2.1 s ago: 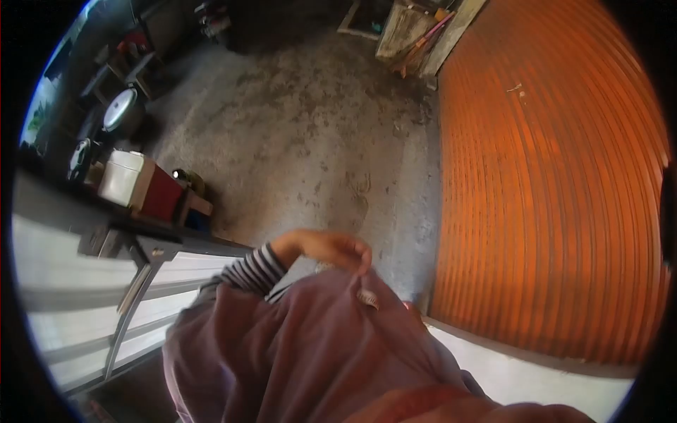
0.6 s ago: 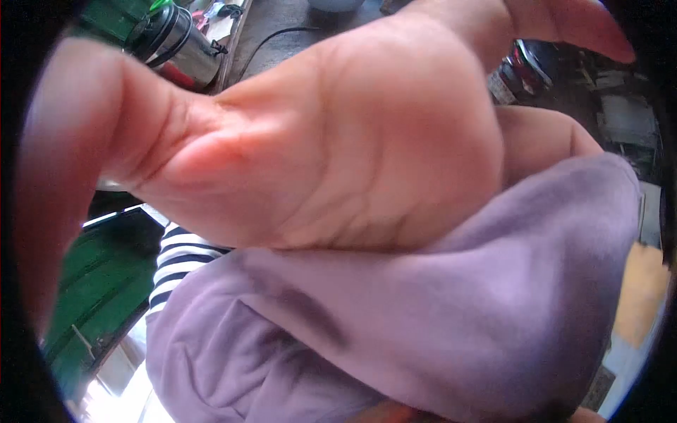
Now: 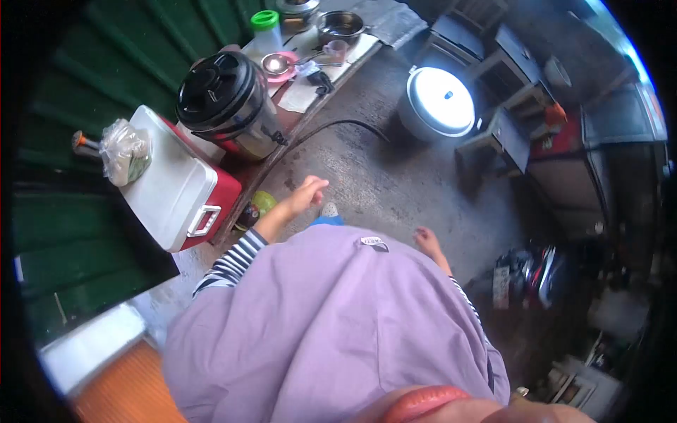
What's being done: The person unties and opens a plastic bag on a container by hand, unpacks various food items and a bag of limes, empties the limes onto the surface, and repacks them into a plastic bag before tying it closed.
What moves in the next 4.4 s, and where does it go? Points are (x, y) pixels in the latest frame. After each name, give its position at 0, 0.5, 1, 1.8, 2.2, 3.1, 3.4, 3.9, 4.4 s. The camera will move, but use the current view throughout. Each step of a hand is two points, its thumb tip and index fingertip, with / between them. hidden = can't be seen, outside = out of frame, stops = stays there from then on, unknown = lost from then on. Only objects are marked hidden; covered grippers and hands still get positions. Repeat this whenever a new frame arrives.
knotted clear plastic bag of food: (126, 152) (126, 152) (126, 152) (126, 152) (131, 148) (136, 160) stops
empty clear plastic bag: (307, 70) (307, 70) (307, 74) (316, 49) (312, 52) (341, 188) (183, 168) (162, 160) (152, 177)
left hand: (329, 184)/(327, 186) (270, 153)/(265, 158) (307, 150)/(301, 164) (125, 151)/(113, 154) (109, 159)/(109, 161) (112, 167)/(107, 163) (117, 167)/(113, 160) (120, 163)/(115, 157) (120, 160)/(119, 155)
right hand: (416, 235)/(418, 228) (375, 117)/(374, 115) (312, 73)/(309, 74) (317, 37)/(314, 32) (301, 34)/(295, 35) (300, 162)/(294, 152) (133, 170)/(133, 156) (115, 149)/(119, 144) (121, 162)/(122, 156)

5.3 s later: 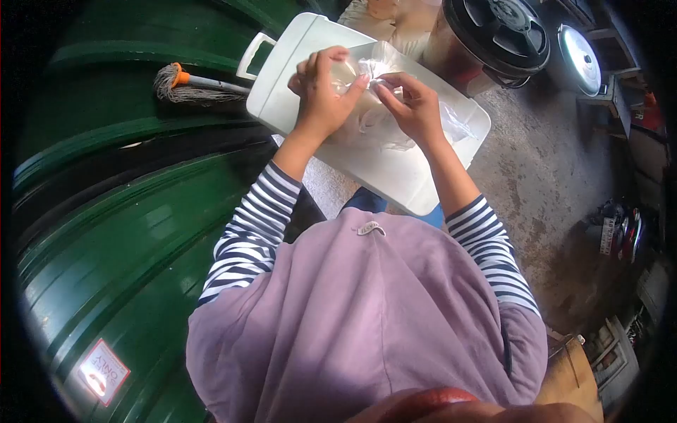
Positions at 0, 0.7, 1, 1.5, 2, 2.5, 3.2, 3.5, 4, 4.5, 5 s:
empty clear plastic bag: (449, 121) (447, 113) (439, 91) (430, 89) (415, 104) (407, 109) (402, 108) (409, 108) stops
left hand: (363, 76)/(356, 62) (362, 96)/(360, 90) (361, 92)/(360, 86) (361, 88)/(361, 84) (364, 88)/(360, 80) (362, 84)/(360, 75) stops
right hand: (377, 91)/(380, 80) (375, 108)/(375, 98) (382, 89)/(376, 74) (380, 86)/(376, 75) (376, 85)/(377, 75) (374, 82)/(375, 75) (374, 77)/(375, 75) (382, 78)/(376, 72) (376, 82)/(376, 73) (376, 82)/(371, 72) (377, 88)/(373, 75)

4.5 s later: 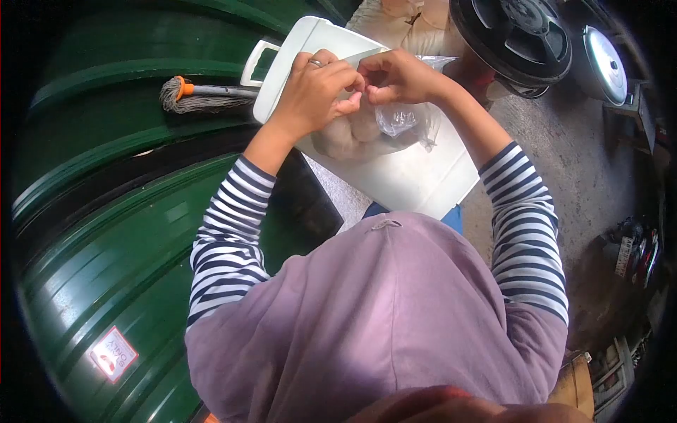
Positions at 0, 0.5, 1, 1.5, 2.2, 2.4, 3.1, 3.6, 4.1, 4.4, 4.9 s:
empty clear plastic bag: (404, 116) (405, 119) (400, 124) (408, 115) (402, 120) (403, 119) (409, 128) (403, 131) (407, 134) stops
left hand: (356, 95)/(354, 88) (357, 97)/(353, 86) (354, 100)/(348, 92) (357, 101)/(355, 91) (358, 101)/(354, 91) (360, 102)/(357, 90) (352, 101)/(347, 89) (354, 106)/(353, 91) (348, 78)/(349, 79) (345, 90)/(347, 89) (352, 104)/(347, 96)

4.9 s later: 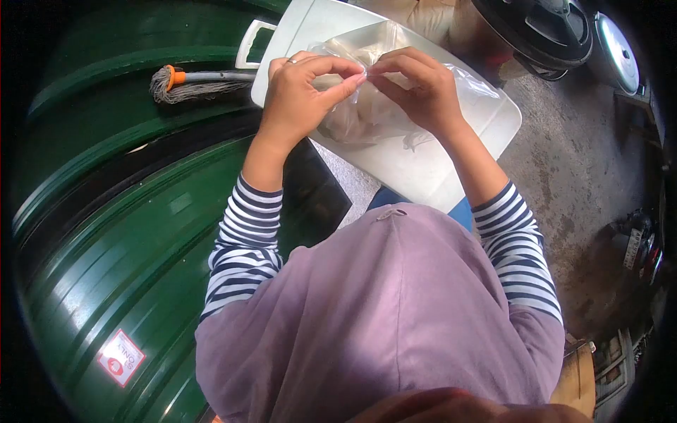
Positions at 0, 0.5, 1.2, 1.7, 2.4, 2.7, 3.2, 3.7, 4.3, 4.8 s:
empty clear plastic bag: (428, 114) (424, 115) (414, 108) (413, 108) (415, 106) (423, 98) (426, 102) (435, 91) (434, 95) (424, 99)
left hand: (359, 81)/(353, 72) (356, 80)/(355, 75) (368, 72)/(363, 61) (356, 72)/(360, 60) (356, 75)/(355, 63) (362, 79)/(361, 63) (349, 66)/(345, 56) (357, 77)/(354, 70) (363, 74)/(356, 66) (361, 79)/(356, 65)

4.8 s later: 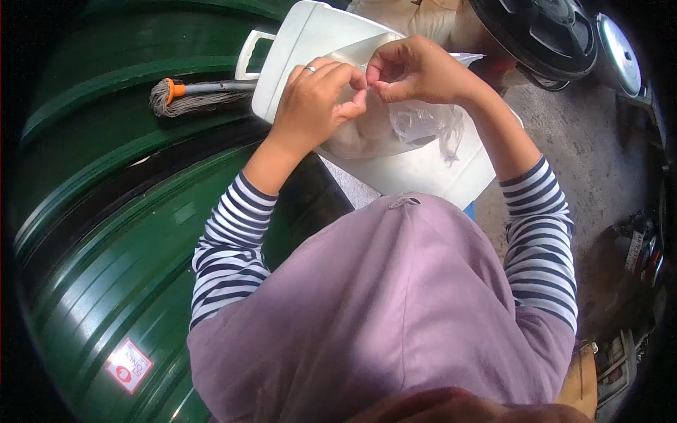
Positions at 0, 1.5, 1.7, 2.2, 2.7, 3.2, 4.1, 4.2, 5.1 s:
right hand: (380, 93)/(378, 84) (374, 103)/(375, 88) (374, 103)/(375, 88) (376, 97)/(375, 88) (377, 98)/(373, 92) (373, 104)/(368, 87) (374, 105)/(368, 85) (372, 105)/(370, 85) (389, 87)/(390, 74)

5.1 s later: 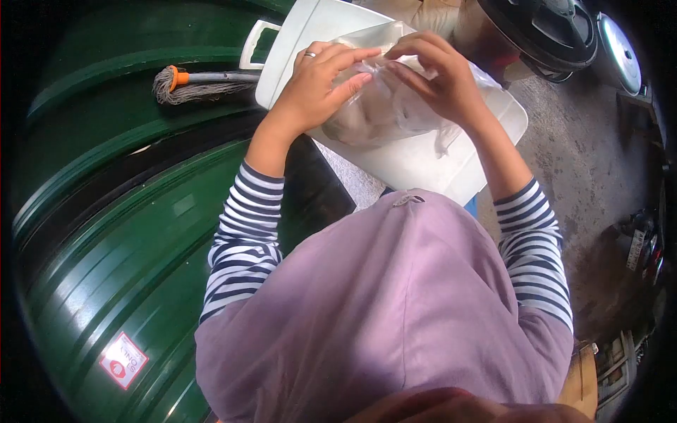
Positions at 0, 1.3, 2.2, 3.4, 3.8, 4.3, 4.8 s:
knotted clear plastic bag of food: (376, 91) (445, 185) (413, 190) (414, 183) (413, 181) (410, 176) (398, 198)
empty clear plastic bag: (432, 111) (481, 200) (480, 219) (459, 207) (458, 206) (455, 203) hidden
left hand: (366, 84)/(371, 60) (421, 170)/(423, 159) (405, 179)/(398, 164) (399, 175)/(389, 159) (400, 173)/(395, 157) (391, 163)/(391, 152) (396, 177)/(391, 165)
right hand: (398, 69)/(398, 57) (466, 131)/(451, 105) (417, 185)/(418, 173) (413, 164)/(414, 153) (410, 160)/(412, 149) stops

